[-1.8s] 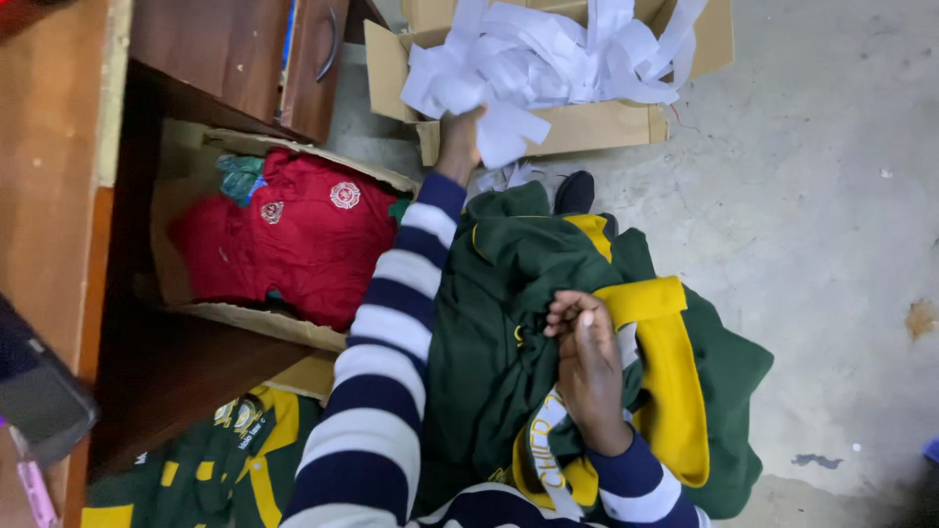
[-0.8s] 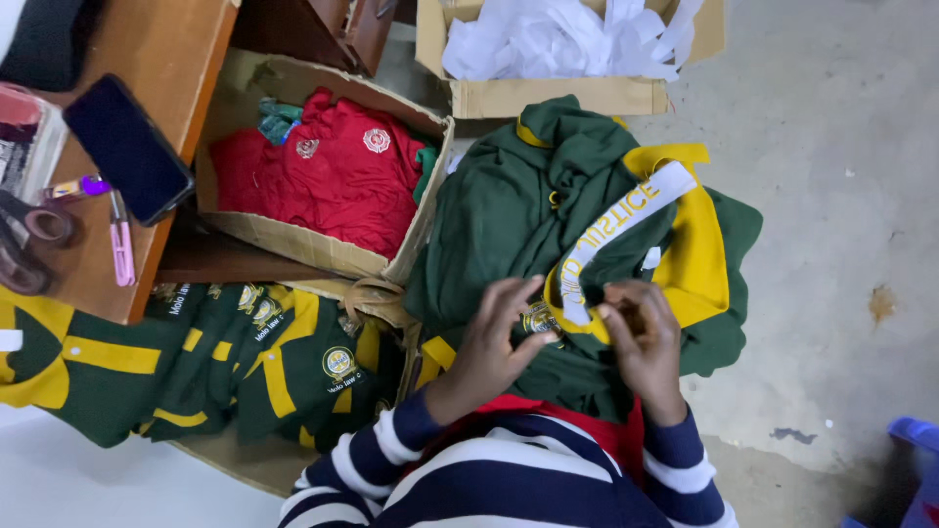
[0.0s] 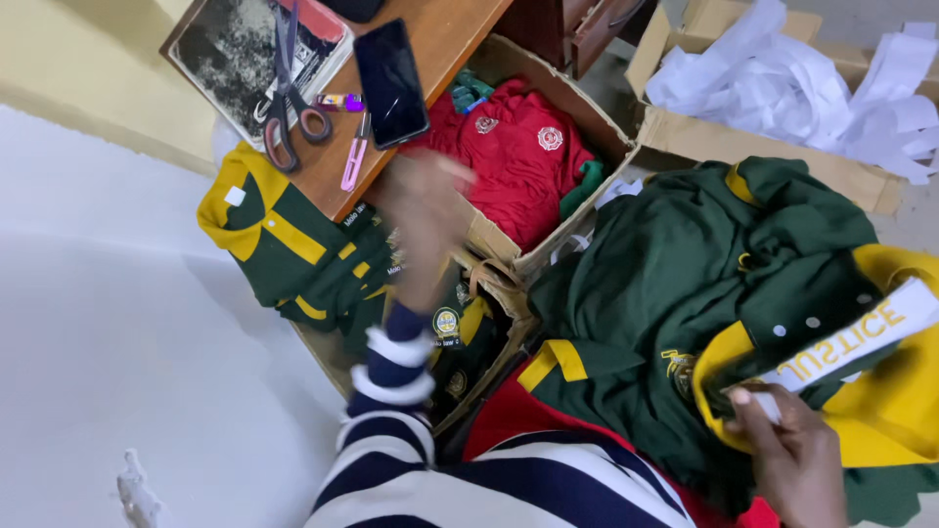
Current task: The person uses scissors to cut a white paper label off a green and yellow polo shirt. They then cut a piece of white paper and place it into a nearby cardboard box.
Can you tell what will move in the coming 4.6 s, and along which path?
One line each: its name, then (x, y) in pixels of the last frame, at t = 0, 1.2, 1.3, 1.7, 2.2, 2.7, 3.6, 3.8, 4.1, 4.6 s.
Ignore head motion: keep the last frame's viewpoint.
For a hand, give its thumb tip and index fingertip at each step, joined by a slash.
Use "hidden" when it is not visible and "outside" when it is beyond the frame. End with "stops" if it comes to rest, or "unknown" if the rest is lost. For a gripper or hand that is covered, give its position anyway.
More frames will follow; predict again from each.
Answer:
large dark-handled scissors: (286, 91) (637, 332) (659, 385) (662, 391) (689, 370) (781, 315) (821, 298) (873, 348) (772, 378) (721, 387)
green and yellow polo shirt: (763, 323) (765, 315) (770, 320) (773, 319) (780, 321) (748, 338) (765, 349) (760, 337) (771, 339) (773, 343)
small white paper scrap: hidden hidden hidden hidden hidden hidden hidden (848, 390) (889, 409) (936, 426)
left hand: (451, 207)/(461, 188) (594, 363)/(600, 371) (615, 439)/(615, 411) (596, 441)/(591, 423) (631, 420)/(636, 393) (735, 395)/(746, 370) (807, 374)/(793, 333) (818, 406)/(808, 372) (714, 440)/(715, 394) (644, 417)/(632, 400)
right hand: (742, 405)/(737, 414) (797, 347)/(769, 352) (826, 362)/(791, 371) (833, 379)/(797, 369) (739, 381)/(712, 376) (792, 421)/(815, 435) (864, 391)/(862, 390) (840, 393)/(791, 406) (871, 406)/(846, 422) (913, 432)/(883, 433)

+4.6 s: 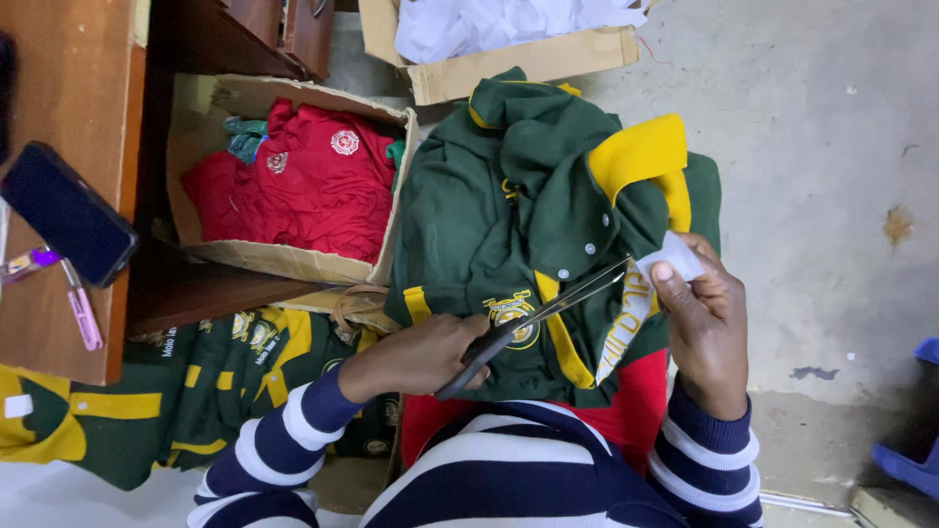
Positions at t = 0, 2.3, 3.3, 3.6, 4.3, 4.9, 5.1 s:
large dark-handled scissors: (525, 321) (165, 340) (459, 214) (445, 207) (328, 206) (466, 207) (408, 202)
green and yellow polo shirt: (558, 249) (276, 324) (315, 330) stops
green and yellow polo shirt: hidden (516, 245) (541, 236) (542, 222) (547, 191) (562, 230) (557, 229)
small white paper scrap: (669, 260) (583, 101) hidden hidden hidden hidden hidden
left hand: (490, 381)/(481, 368) (219, 376)/(196, 353) (495, 284)/(481, 266) (501, 270)/(489, 247) (405, 265)/(373, 245) (512, 278)/(492, 251) (484, 266)/(462, 243)
right hand: (657, 275)/(645, 285) (578, 112)/(567, 115) (545, 272)/(566, 251) (485, 347)/(490, 333) (665, 115)/(669, 94) (501, 310)/(492, 302) (539, 310)/(526, 298)

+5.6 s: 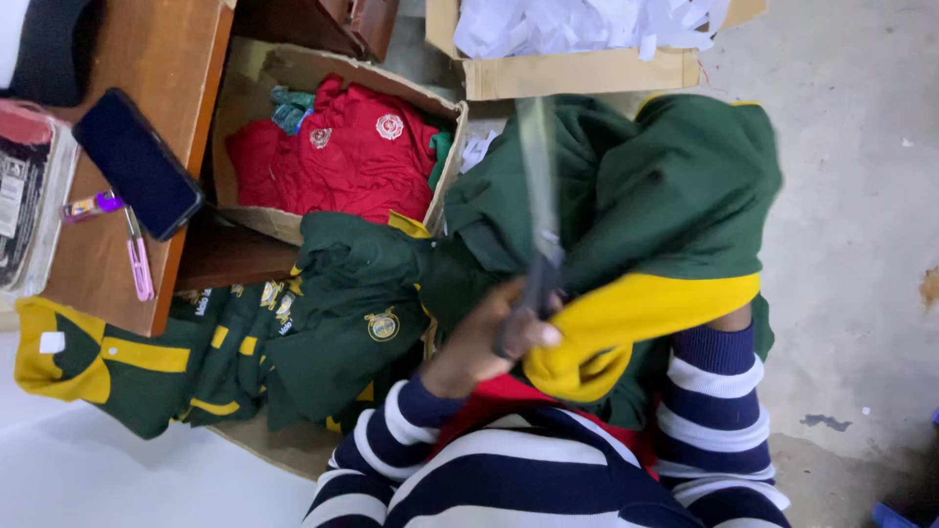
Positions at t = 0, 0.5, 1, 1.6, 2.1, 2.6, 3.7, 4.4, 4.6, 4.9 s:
large dark-handled scissors: (544, 246) (394, 182) (545, 211) (503, 214) (564, 253) (553, 249) (475, 205) (501, 216) (485, 215) (398, 235)
green and yellow polo shirt: (646, 242) (586, 246) (604, 249) (624, 240) (616, 256) (621, 256) (650, 258) (644, 250) (641, 243) (633, 238)
white backing paper sheet: hidden (631, 323) (624, 203) (553, 154) (567, 181) (560, 196) (566, 234) (568, 245) (556, 238) (517, 267)
left hand: (561, 351)/(558, 317) (452, 234)/(442, 218) (581, 273)/(591, 263) (564, 281)/(540, 243) (599, 323)/(576, 288) (586, 315)/(563, 272) (529, 260)/(500, 235) (560, 286)/(544, 245) (551, 287)/(538, 246) (433, 296)/(429, 312)
right hand: (569, 294)/(584, 294) (668, 330)/(680, 321) (688, 177)/(674, 191) (635, 234)/(655, 220) (643, 247)/(631, 256) (638, 273)/(628, 255) (573, 363)/(566, 370) (550, 283)/(559, 290) (540, 277)/(553, 288) (568, 270)/(569, 256)

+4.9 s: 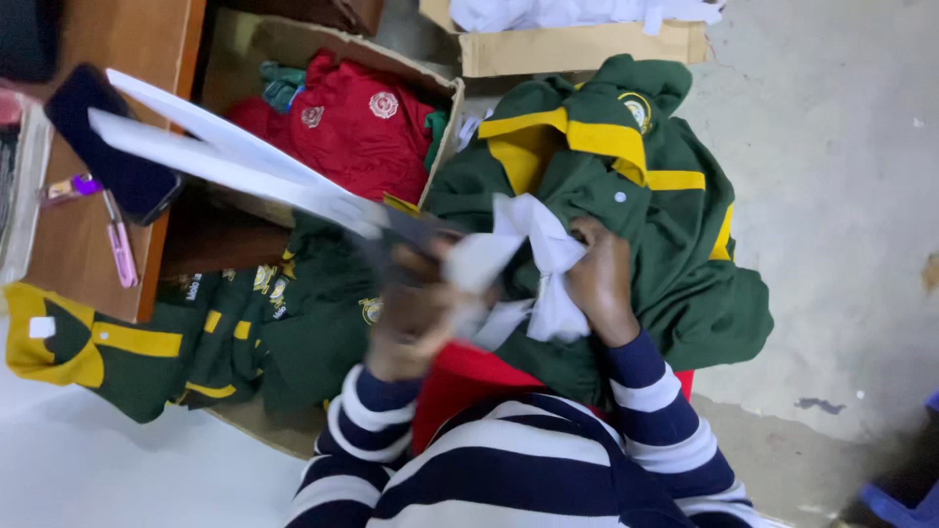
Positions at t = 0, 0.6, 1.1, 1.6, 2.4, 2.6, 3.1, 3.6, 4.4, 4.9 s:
large dark-handled scissors: (379, 227) (583, 175) (599, 184) (581, 200) (432, 164) (402, 151) outside outside (505, 92) (456, 182)
green and yellow polo shirt: (616, 227) (639, 249) (649, 241) (632, 245) (619, 215) (619, 215) (621, 111) (634, 87) (601, 251) (574, 253)
white backing paper sheet: (506, 257) (618, 226) (602, 226) (609, 222) (723, 218) (515, 173) (502, 45) outside stops
left hand: (416, 289)/(413, 305) (586, 251)/(563, 220) (595, 254)/(576, 230) (598, 257)/(579, 231) (504, 228)/(476, 197) (487, 222)/(455, 179) (510, 3)/outside outside (533, 163)/(516, 133) (485, 252)/(463, 225)
right hand: (561, 257)/(561, 243) (619, 243)/(613, 237) (604, 238)/(603, 223) (618, 232)/(609, 239) (755, 224)/(729, 206) (583, 202)/(579, 187) (568, 158)/(559, 160) (543, 170)/(552, 166) (739, 317)/(736, 284) (548, 303)/(543, 283)

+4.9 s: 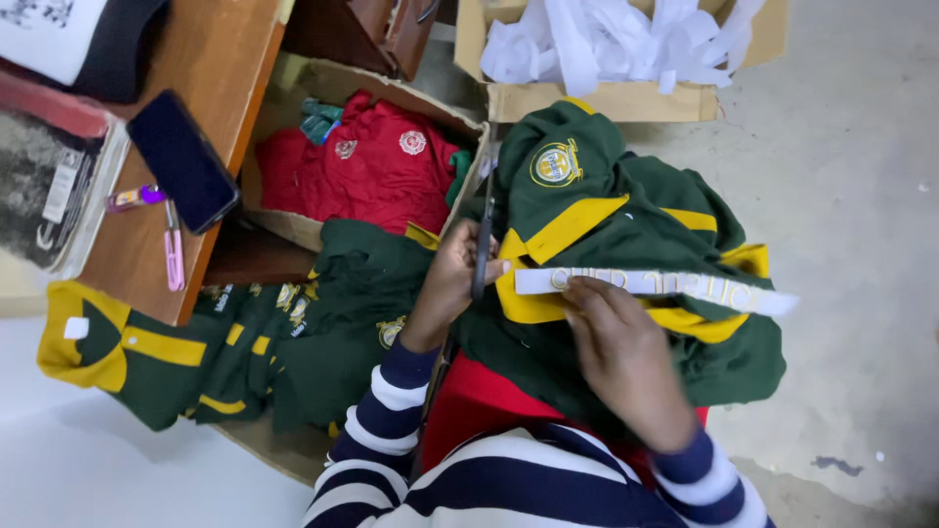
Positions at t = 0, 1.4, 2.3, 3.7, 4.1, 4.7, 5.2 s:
large dark-handled scissors: (489, 205) (526, 338) (580, 388) (594, 397) (577, 389) (578, 240) (151, 325)
green and yellow polo shirt: (616, 264) (612, 261) (617, 269) (627, 265) (608, 251) (611, 250) (335, 280)
small white paper scrap: hidden hidden (759, 332) (660, 400) (634, 396) (683, 411) (614, 312)
left hand: (512, 272)/(491, 246) (506, 398)/(495, 382) (552, 441)/(540, 419) (537, 445)/(530, 414) (528, 424)/(521, 410) (596, 262)/(588, 222) (247, 362)/(216, 330)
right hand: (573, 323)/(569, 302) (590, 312)/(592, 343) (748, 334)/(757, 363) (640, 418)/(658, 431) (622, 430)/(642, 422) (705, 407)/(698, 409) (631, 292)/(631, 302)

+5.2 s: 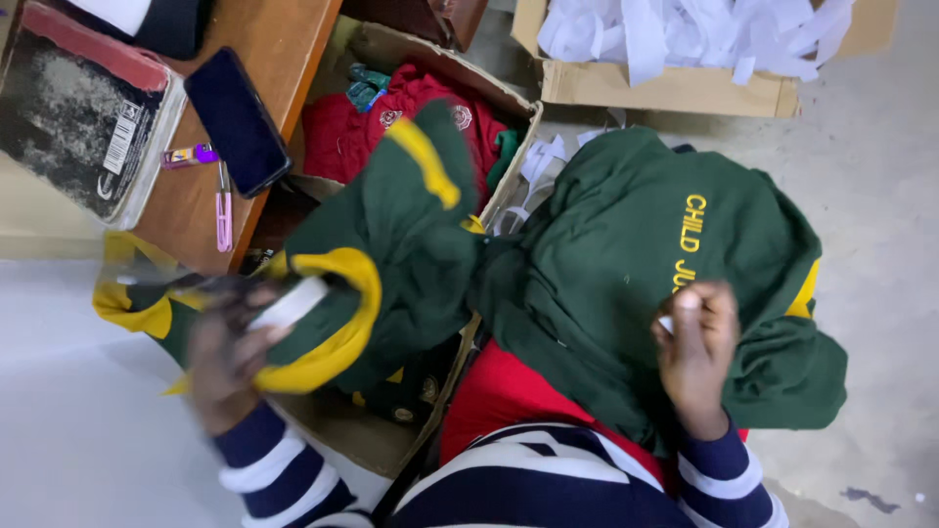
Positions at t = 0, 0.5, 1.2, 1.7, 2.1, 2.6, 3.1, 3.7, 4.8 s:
large dark-handled scissors: (198, 286) (470, 203) (590, 251) (594, 231) (567, 199) (635, 264) (548, 191) (633, 237) (589, 200)
green and yellow polo shirt: (374, 257) (403, 265) (391, 284) stops
green and yellow polo shirt: (660, 279) (660, 279) (652, 283) (701, 276) (687, 282) (681, 283) (695, 294) (663, 270) (675, 283)
white backing paper sheet: hidden hidden hidden hidden hidden hidden (713, 273) (812, 205) (718, 275)
small white paper scrap: (666, 324) (739, 95) hidden hidden hidden hidden hidden hidden hidden
left hand: (285, 332)/(258, 297) (489, 253)/(472, 230) (595, 326)/(586, 302) (659, 311)/(635, 274) (619, 309)/(637, 245) (645, 385)/(645, 369) (588, 247)/(569, 230) (632, 302)/(627, 267) (648, 284)/(634, 267)
right hand: (689, 306)/(687, 316) (755, 71)/(738, 65) (766, 243)/(807, 260) (638, 315)/(640, 283) (701, 328)/(688, 349) (626, 320)/(628, 321) (747, 283)/(756, 310) (919, 170)/(869, 164) (695, 365)/(685, 344)

